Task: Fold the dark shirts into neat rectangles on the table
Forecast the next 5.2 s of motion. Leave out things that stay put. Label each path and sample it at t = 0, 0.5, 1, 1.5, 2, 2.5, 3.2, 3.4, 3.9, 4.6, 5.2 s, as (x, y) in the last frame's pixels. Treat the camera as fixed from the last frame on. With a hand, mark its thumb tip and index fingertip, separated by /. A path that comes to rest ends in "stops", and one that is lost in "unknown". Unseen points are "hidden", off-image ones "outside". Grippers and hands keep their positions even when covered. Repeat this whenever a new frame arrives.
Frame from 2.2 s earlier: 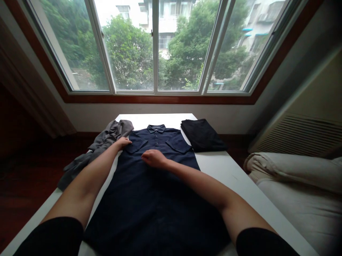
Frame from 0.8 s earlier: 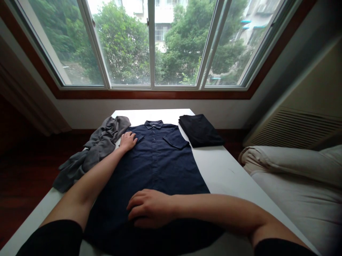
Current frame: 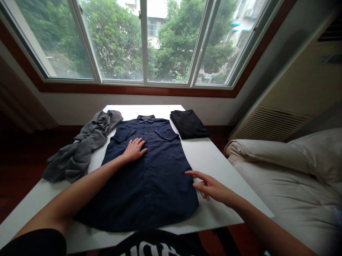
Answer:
left hand: (146, 149)/(145, 142) (158, 185)/(163, 166) (161, 214)/(172, 188) (137, 143)/(133, 135) unknown
right hand: (192, 184)/(185, 174) (192, 186)/(190, 189) (203, 190)/(200, 195) (163, 144)/(163, 137) (157, 139)/(160, 132) (159, 138)/(161, 132) (162, 144)/(163, 137) (163, 145)/(163, 138) (152, 137)/(154, 131) (151, 139)/(153, 133) (160, 135)/(163, 130)

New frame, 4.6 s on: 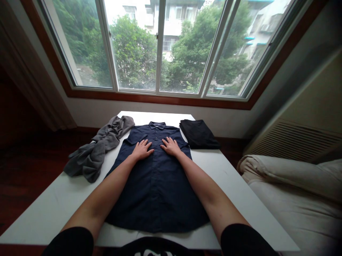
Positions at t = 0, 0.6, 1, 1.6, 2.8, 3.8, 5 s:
left hand: (154, 150)/(152, 143) (153, 151)/(151, 144) (149, 146)/(148, 142) (142, 145)/(139, 140) (147, 148)/(146, 141) unknown
right hand: (161, 146)/(163, 140) (170, 143)/(173, 138) (172, 143)/(176, 139) (172, 144)/(176, 140) (159, 151)/(160, 143) (160, 151)/(158, 146) (160, 150)/(162, 151)

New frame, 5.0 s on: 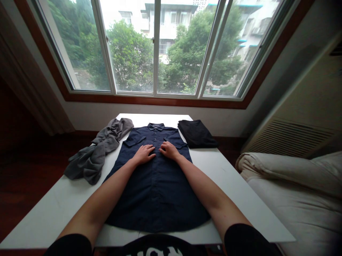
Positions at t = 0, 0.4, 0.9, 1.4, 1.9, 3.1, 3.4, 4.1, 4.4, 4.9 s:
left hand: (156, 155)/(156, 148) (155, 155)/(155, 148) (156, 157)/(155, 148) (157, 156)/(156, 148) (155, 157)/(157, 156) (156, 158)/(157, 154) (157, 158)/(158, 151) stops

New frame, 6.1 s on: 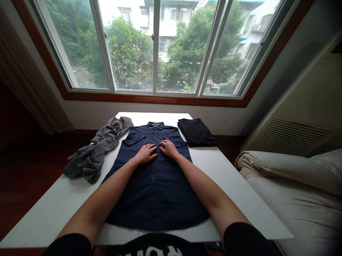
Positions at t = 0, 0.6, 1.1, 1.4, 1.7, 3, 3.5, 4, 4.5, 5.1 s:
right hand: (160, 148)/(159, 145) (160, 148)/(159, 146) (160, 148)/(159, 146) (160, 148)/(159, 145) (160, 148)/(159, 146) (154, 153)/(154, 144) (155, 152)/(156, 143) stops

